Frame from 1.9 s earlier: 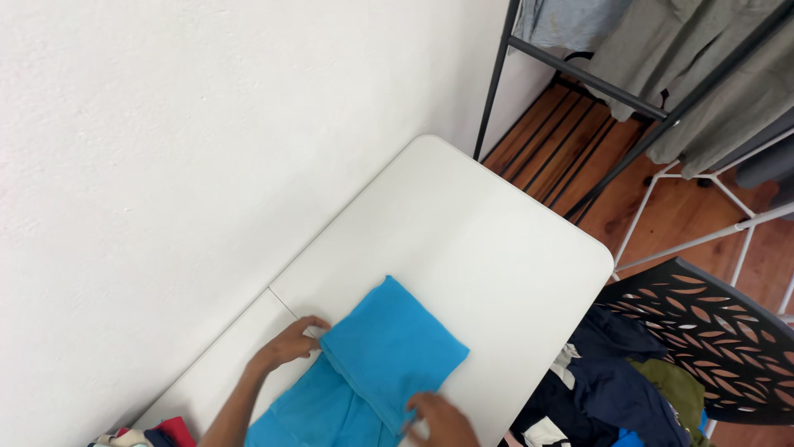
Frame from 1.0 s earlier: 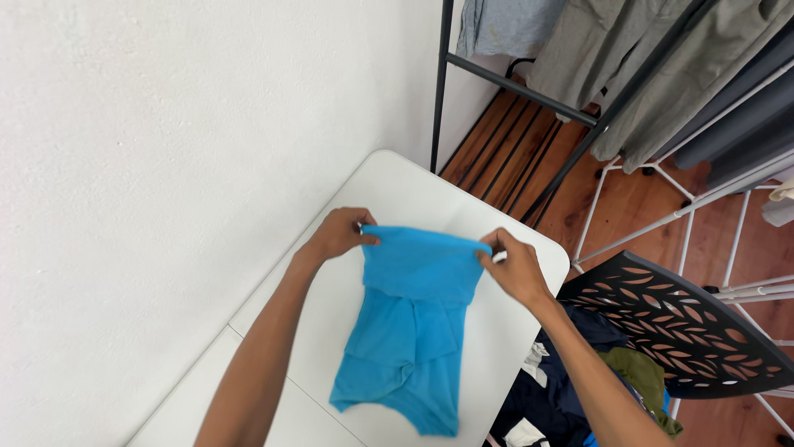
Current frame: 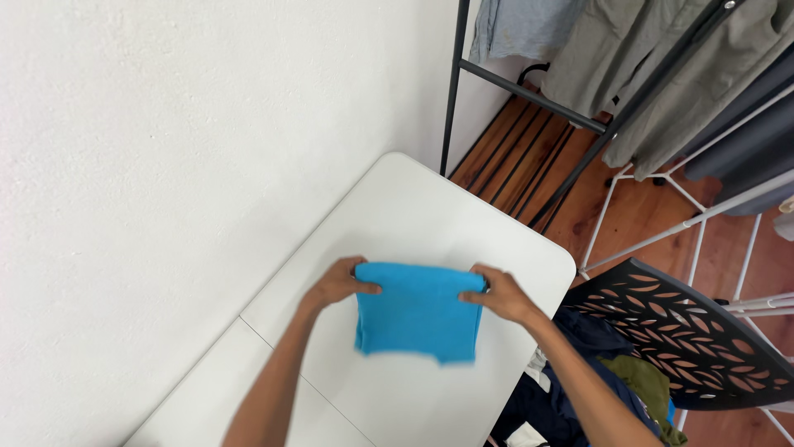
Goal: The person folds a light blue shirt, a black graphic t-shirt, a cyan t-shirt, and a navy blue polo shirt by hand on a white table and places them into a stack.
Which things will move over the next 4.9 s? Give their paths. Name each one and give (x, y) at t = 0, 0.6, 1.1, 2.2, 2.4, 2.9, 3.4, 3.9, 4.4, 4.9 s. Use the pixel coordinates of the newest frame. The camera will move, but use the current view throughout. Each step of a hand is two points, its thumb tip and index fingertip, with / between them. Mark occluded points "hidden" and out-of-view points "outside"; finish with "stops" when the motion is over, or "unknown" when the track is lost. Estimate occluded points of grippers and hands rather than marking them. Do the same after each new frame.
cyan t-shirt: (418, 310) (444, 281) (425, 289) outside outside outside stops
navy and cream shirt: (598, 379) (598, 379) (598, 379) (598, 379) (598, 379) (598, 379) (598, 379) (598, 379) (674, 306) (750, 318)
left hand: (380, 292)/(374, 276) (391, 298)/(377, 290) (392, 289)/(372, 271) outside outside outside (505, 423)/(510, 411) (564, 336)/(571, 332) (565, 323)/(571, 322) (609, 347)/(637, 324)
right hand: (460, 300)/(467, 292) (482, 333)/(490, 316) (457, 299)/(478, 278) outside outside outside (570, 431)/(568, 407) (607, 362)/(611, 348) (607, 363)/(637, 335) (656, 362)/(644, 357)

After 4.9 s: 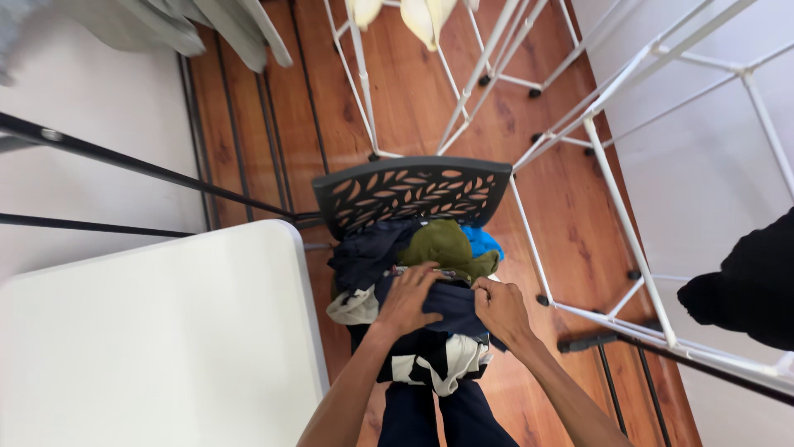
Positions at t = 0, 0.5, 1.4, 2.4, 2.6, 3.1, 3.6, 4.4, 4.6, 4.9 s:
navy and cream shirt: (449, 305) (440, 293) outside outside outside outside outside outside outside outside
left hand: (437, 317)/(439, 277) (424, 343)/(413, 315) unknown
right hand: (483, 291)/(474, 290) (473, 322)/(468, 296) unknown

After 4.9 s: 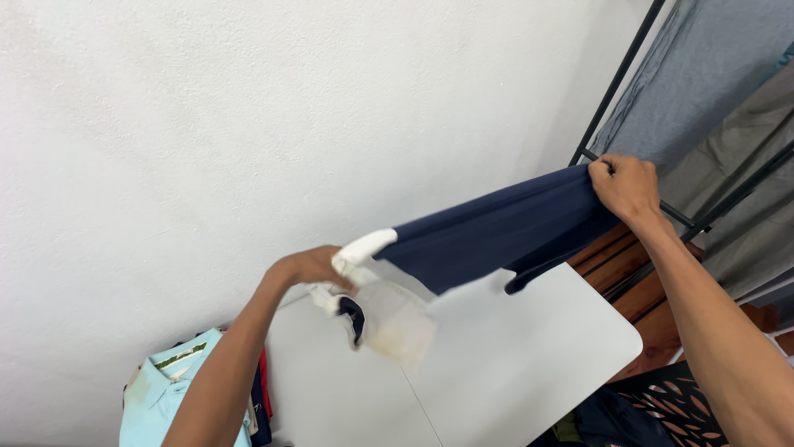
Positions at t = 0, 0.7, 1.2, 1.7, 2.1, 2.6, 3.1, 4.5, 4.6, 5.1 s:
navy and cream shirt: (462, 248) (424, 263) (426, 340) (433, 339) (436, 336) (436, 333) (438, 335) (430, 335) (425, 335) (422, 343)
left hand: (353, 286)/(355, 264) (278, 308)/(286, 285) outside/(356, 422) (332, 401)/(327, 405) (342, 397)/(340, 395) (338, 381)/(344, 381) (361, 389)/(350, 381) (317, 387)/(309, 396) (309, 398)/(295, 376) outside
right hand: (601, 171)/(590, 175) (586, 232)/(574, 222) (545, 382)/(536, 374) outside outside/(386, 442) (426, 414)/(421, 418) (421, 416)/(420, 418) outside/(395, 446) outside (554, 405)/(529, 373)

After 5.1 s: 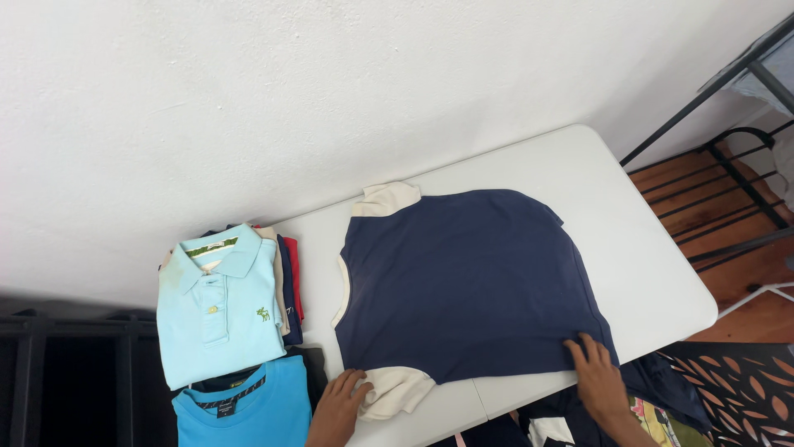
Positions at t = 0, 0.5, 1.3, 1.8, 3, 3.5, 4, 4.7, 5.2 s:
navy and cream shirt: (462, 288) (453, 284) (471, 183) (482, 232) (485, 270) (494, 288) (498, 286) (490, 281) (500, 305)
left hand: (353, 404)/(368, 385) (406, 424)/(398, 367) (297, 148)/(298, 134) (339, 297)/(343, 283) (394, 359)/(380, 367) (393, 384)/(375, 372) (396, 343)/(377, 330) (381, 242)/(373, 244) (389, 327)/(378, 307)
right hand: (591, 380)/(570, 342) (588, 294)/(587, 288) (644, 126)/(632, 113) (680, 248)/(661, 216) (604, 291)/(613, 303) (623, 302)/(631, 284) (522, 322)/(514, 314) (566, 208)/(564, 199) (605, 255)/(601, 245)

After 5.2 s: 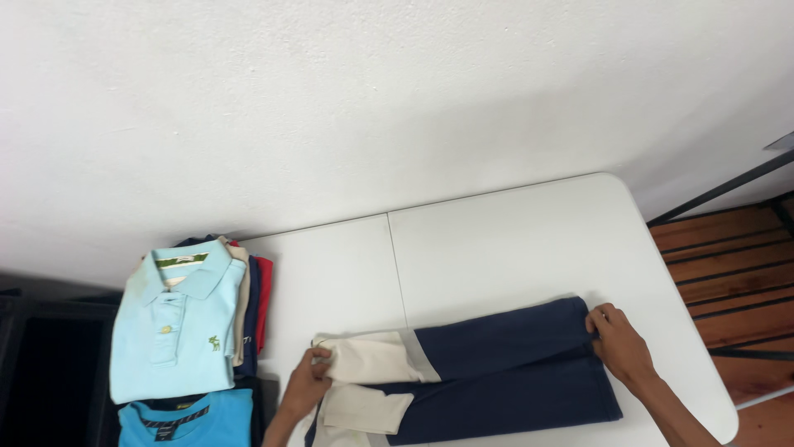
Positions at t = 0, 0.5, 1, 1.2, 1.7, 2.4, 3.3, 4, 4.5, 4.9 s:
navy and cream shirt: (462, 376) (463, 372) (463, 372) (459, 354) (455, 353) (463, 375) (462, 377) (464, 360) (473, 366) (493, 364)
left hand: (336, 377)/(331, 351) (364, 358)/(346, 343) (348, 313)/(332, 292) (351, 294)/(333, 274) (336, 294)/(341, 280) (337, 373)/(321, 361) (343, 365)/(332, 358) (348, 325)/(344, 328) (448, 350)/(450, 338) (560, 329)/(567, 331)
right hand: (595, 340)/(592, 328) (567, 319)/(599, 318) (574, 300)/(575, 306) (575, 273)/(566, 266) (582, 277)/(567, 273) (580, 326)/(597, 311) (426, 351)/(431, 348) (571, 279)/(580, 282) (598, 374)/(625, 378) (601, 409)/(621, 414)

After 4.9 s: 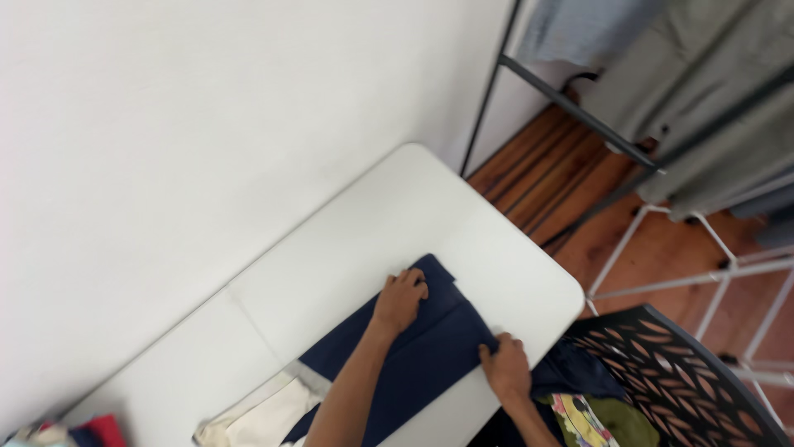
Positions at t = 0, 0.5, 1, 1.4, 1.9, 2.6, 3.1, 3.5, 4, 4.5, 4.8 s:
navy and cream shirt: (378, 366) (398, 368) (345, 404) (348, 399) (378, 361) (366, 390) (363, 387) (365, 383) (367, 379) (377, 378) (375, 379)
left hand: (416, 300)/(422, 298) (422, 280)/(432, 263) (318, 365)/(336, 348) (354, 338)/(353, 300) (368, 281)/(374, 263) (351, 362)/(330, 344) (346, 346)/(337, 336) (358, 325)/(348, 305) (353, 319)/(357, 303) (362, 319)/(364, 297) (368, 340)/(366, 295)
right hand: (481, 345)/(499, 337) (479, 352)/(489, 359) outside/(404, 428) (419, 401)/(444, 380) (456, 347)/(461, 335) (392, 409)/(429, 410) (408, 377)/(421, 386) (423, 369)/(432, 366) (432, 369)/(444, 363) (446, 377)/(451, 373) (410, 389)/(429, 386)

